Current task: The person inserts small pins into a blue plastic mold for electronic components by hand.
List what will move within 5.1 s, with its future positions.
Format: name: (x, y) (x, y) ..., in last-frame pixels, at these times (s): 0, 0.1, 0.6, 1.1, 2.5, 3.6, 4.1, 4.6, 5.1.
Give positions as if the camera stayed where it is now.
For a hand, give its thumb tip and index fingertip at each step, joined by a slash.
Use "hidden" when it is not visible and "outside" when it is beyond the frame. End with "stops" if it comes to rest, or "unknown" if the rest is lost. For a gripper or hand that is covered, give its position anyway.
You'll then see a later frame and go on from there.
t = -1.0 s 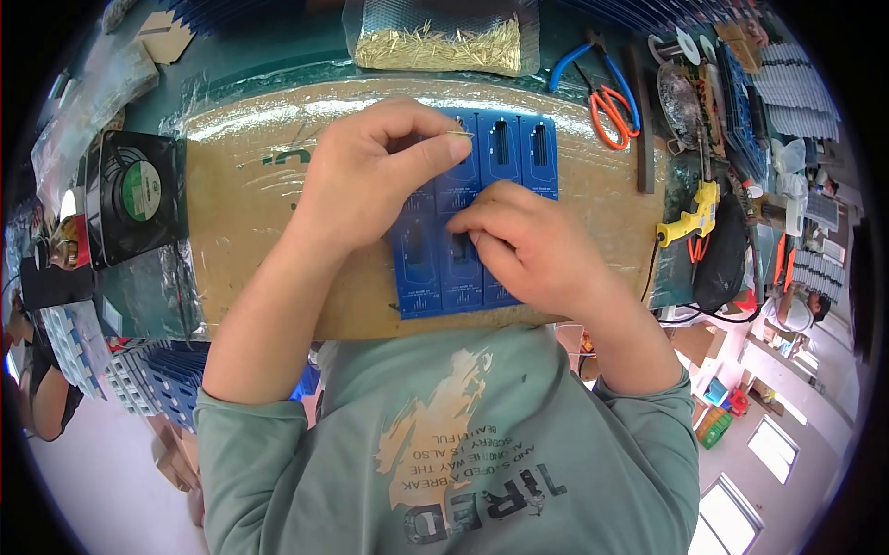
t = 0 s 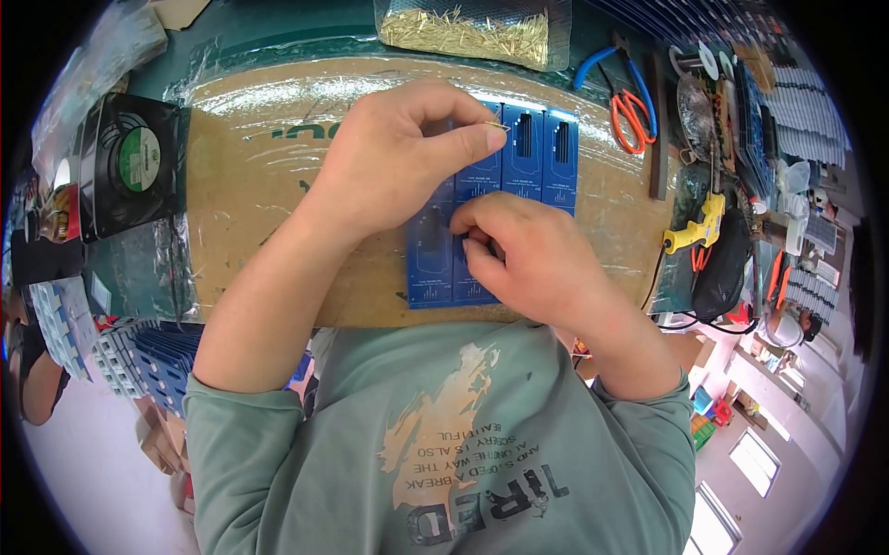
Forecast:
bunch of small brass pins: (499, 126) (500, 126) (497, 127) (497, 128) (488, 110) (494, 113) (505, 139) (496, 116) (496, 119)
left hand: (488, 142)/(479, 140) (490, 142)/(480, 140) (493, 141)/(484, 135) (492, 141)/(482, 135) (480, 122)/(471, 121) (485, 125)/(474, 121) (497, 156)/(485, 144) (488, 129)/(476, 122) (488, 129)/(476, 122)
right hand: (480, 242)/(466, 231) (481, 242)/(470, 231) (482, 245)/(488, 231) (485, 225)/(496, 211) (491, 227)/(475, 218) (479, 221)/(467, 209) (519, 149)/(522, 131) (492, 213)/(491, 204) (482, 220)/(485, 210)

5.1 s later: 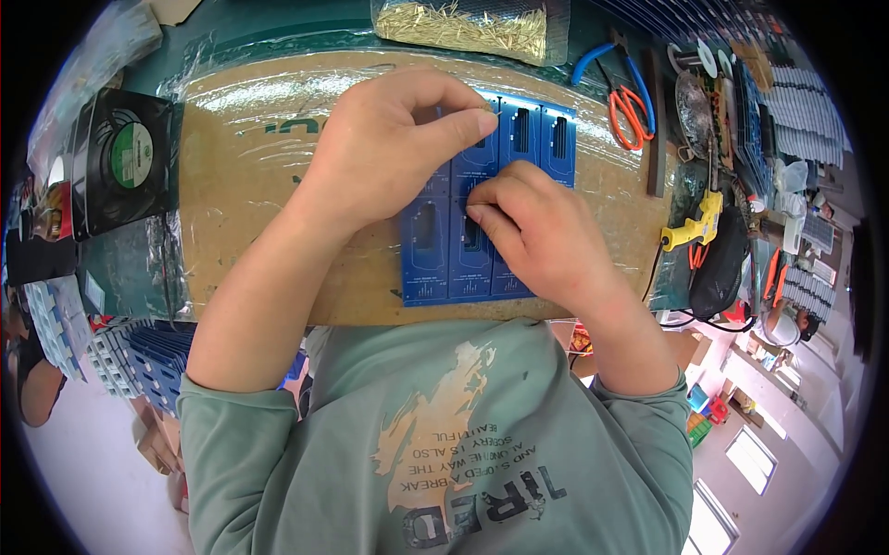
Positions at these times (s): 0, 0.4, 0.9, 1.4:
bunch of small brass pins: (493, 112) (495, 114) (507, 141) (495, 117)
left hand: (485, 122)/(472, 116) (488, 125)/(475, 119) (496, 153)/(488, 142) (486, 129)/(478, 123)
right hand: (478, 216)/(481, 206) (487, 213)/(489, 201) (521, 152)/(522, 141) (501, 202)/(508, 198)

